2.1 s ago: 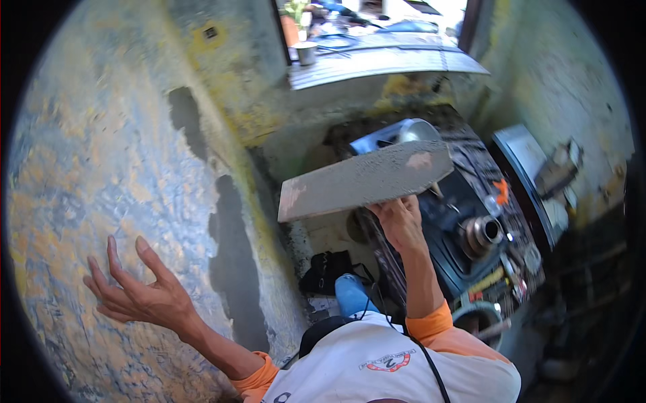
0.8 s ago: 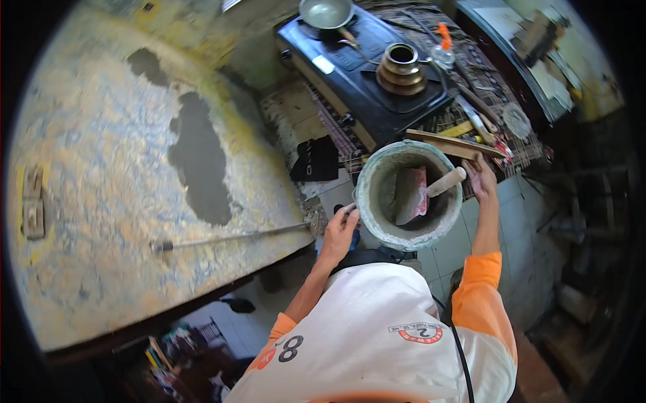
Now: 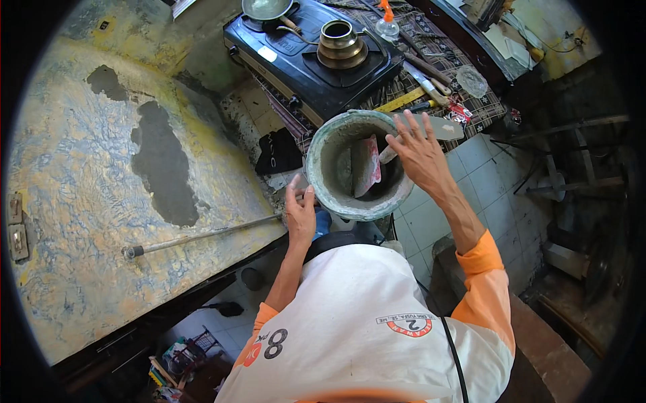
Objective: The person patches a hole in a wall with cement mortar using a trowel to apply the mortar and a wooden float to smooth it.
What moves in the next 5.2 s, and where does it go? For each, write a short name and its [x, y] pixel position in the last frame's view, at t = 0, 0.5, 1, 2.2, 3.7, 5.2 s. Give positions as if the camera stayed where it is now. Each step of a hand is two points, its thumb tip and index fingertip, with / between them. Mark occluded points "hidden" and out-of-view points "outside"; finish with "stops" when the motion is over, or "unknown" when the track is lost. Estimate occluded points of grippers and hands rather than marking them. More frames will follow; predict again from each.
pointed metal trowel with wooden handle: [386, 156] [382, 180] [381, 191] [221, 122] [243, 132] [246, 123]
wide pink plastic scraper: [365, 166] [365, 166] [363, 177] [249, 186] [259, 172] [255, 170]
left hand: [311, 188]/[306, 180] [354, 168]/[361, 154] [372, 165]/[375, 162] [245, 197]/[246, 198] [252, 178]/[254, 182] [248, 175]/[251, 179]
right hand: [402, 148]/[395, 138] [397, 176]/[395, 174] [416, 185]/[413, 183] [234, 129]/[238, 134] [244, 138]/[250, 136] [256, 126]/[253, 121]

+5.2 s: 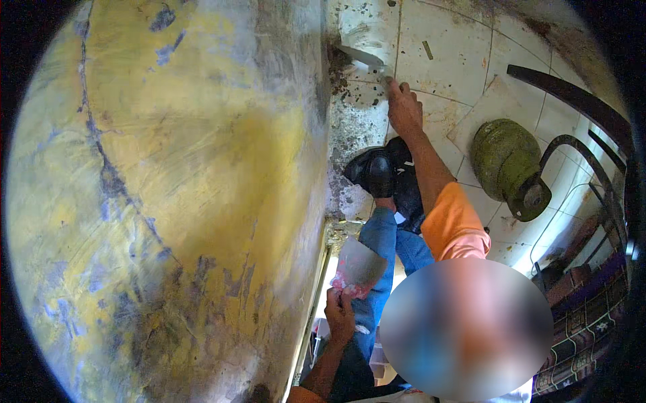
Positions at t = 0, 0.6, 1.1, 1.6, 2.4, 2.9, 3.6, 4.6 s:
pointed metal trowel with wooden handle: [370, 62] [362, 68] [366, 101] [518, 130] hidden hidden hidden hidden
wide pink plastic scraper: [357, 269] [366, 266] [357, 267] [377, 287] hidden hidden hidden hidden
left hand: [346, 289]/[345, 290] [348, 289]/[346, 291] [344, 287]/[343, 283] [320, 326]/[321, 297] unknown
right hand: [392, 96]/[390, 77] [353, 100]/[356, 95] [390, 120]/[380, 126] [509, 283]/[510, 228] unknown

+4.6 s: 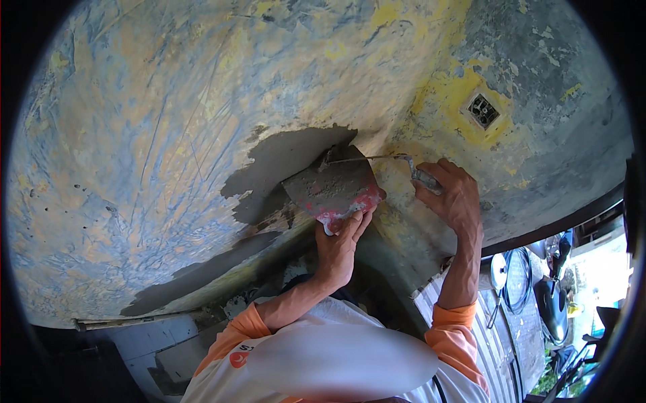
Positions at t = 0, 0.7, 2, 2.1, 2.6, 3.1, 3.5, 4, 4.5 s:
pointed metal trowel with wooden handle: [384, 157] [385, 138] [380, 148] [380, 141] [387, 153] [384, 148] [380, 134] [371, 138] [393, 157]
right hand: [421, 185]/[427, 168] [417, 165]/[421, 154] [412, 176]/[417, 161] [411, 168]/[416, 155] [424, 178]/[427, 165] [423, 170]/[426, 155] [413, 158]/[414, 143] [406, 157]/[407, 142] [422, 177]/[423, 161]

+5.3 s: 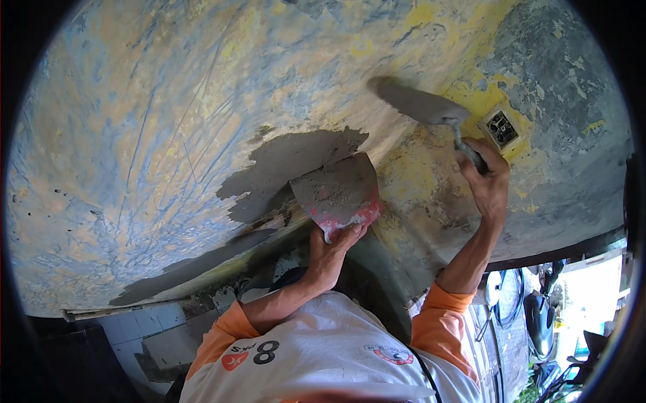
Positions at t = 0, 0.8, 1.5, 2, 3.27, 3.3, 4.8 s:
pointed metal trowel with wooden handle: [439, 113] [332, 174] [318, 191] [275, 288] [346, 181] [348, 182] [355, 165]
wide pink plastic scraper: [338, 194] [229, 240] [217, 251] [248, 281] [235, 262] stops
left hand: [357, 230]/[351, 213] [229, 280]/[219, 243] [210, 286]/[209, 254] [229, 293]/[234, 272] [212, 283]/[213, 261] stops
right hand: [457, 162]/[456, 150] [331, 209]/[328, 216] [315, 220]/[298, 227] [301, 316]/[317, 311] [345, 205]/[342, 210] [345, 206]/[342, 210] [354, 188]/[346, 194]

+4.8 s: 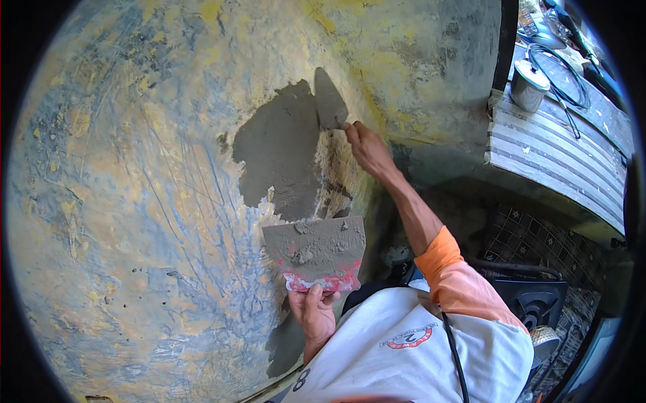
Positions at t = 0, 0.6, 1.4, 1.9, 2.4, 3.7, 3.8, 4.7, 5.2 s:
pointed metal trowel with wooden handle: [333, 110] [291, 132] [350, 166] [304, 207] [304, 205] [359, 190] [338, 177] [305, 213] [306, 207]
wide pink plastic scraper: [316, 254] [312, 265] [307, 280] [311, 288] [306, 293] [299, 295] [299, 295] [303, 298] [309, 299]
left hand: [313, 285]/[301, 268] [307, 296]/[295, 278] [303, 311]/[290, 290] [304, 317]/[292, 294] [300, 323]/[288, 301] [291, 325]/[282, 303] [292, 325]/[281, 302] [293, 330]/[280, 303] [298, 328]/[285, 301]
right hand: [348, 122]/[354, 134] [317, 148]/[331, 155] [357, 186]/[364, 193] [321, 231]/[331, 231] [316, 231]/[328, 234] [361, 219]/[366, 208] [347, 215]/[353, 206] [311, 246]/[321, 243] [311, 241]/[320, 237]

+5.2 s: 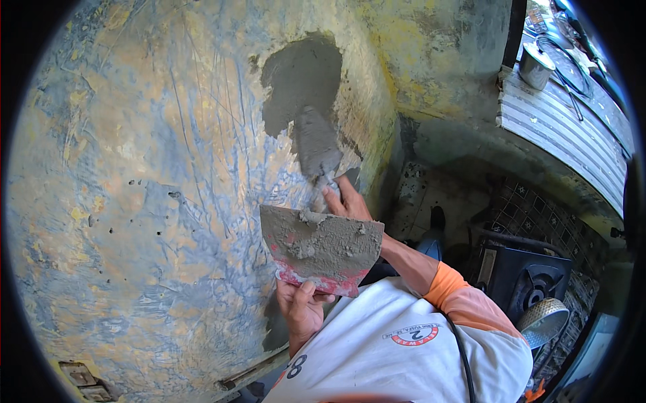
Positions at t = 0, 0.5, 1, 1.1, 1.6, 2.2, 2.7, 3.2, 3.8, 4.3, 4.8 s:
pointed metal trowel with wooden handle: [320, 155] [329, 139] [393, 101] [406, 151] [401, 149] [409, 140] [387, 165] [406, 154] [348, 81] [322, 88] [364, 92]
wide pink plastic scraper: [320, 250] [318, 246] [341, 223] [347, 218] [352, 218] [332, 175] [358, 145] [363, 146] [327, 204] [324, 209] [317, 222]
left hand: [308, 282]/[293, 253] [308, 279]/[293, 251] [320, 260]/[309, 237] [324, 254]/[317, 231] [332, 255]/[325, 232] [332, 214]/[321, 198] [362, 191]/[357, 154] [356, 192]/[358, 152] [324, 239]/[310, 216] [322, 243]/[309, 220] [317, 255]/[303, 237]
right hand: [325, 189]/[332, 188] [338, 174]/[345, 176] [392, 144]/[395, 134] [397, 159]/[398, 142] [410, 161]/[411, 146] [427, 163]/[416, 163] [399, 186]/[390, 194] [418, 181]/[401, 186] [358, 106]/[355, 107] [330, 124]/[328, 108] [370, 127]/[366, 107]

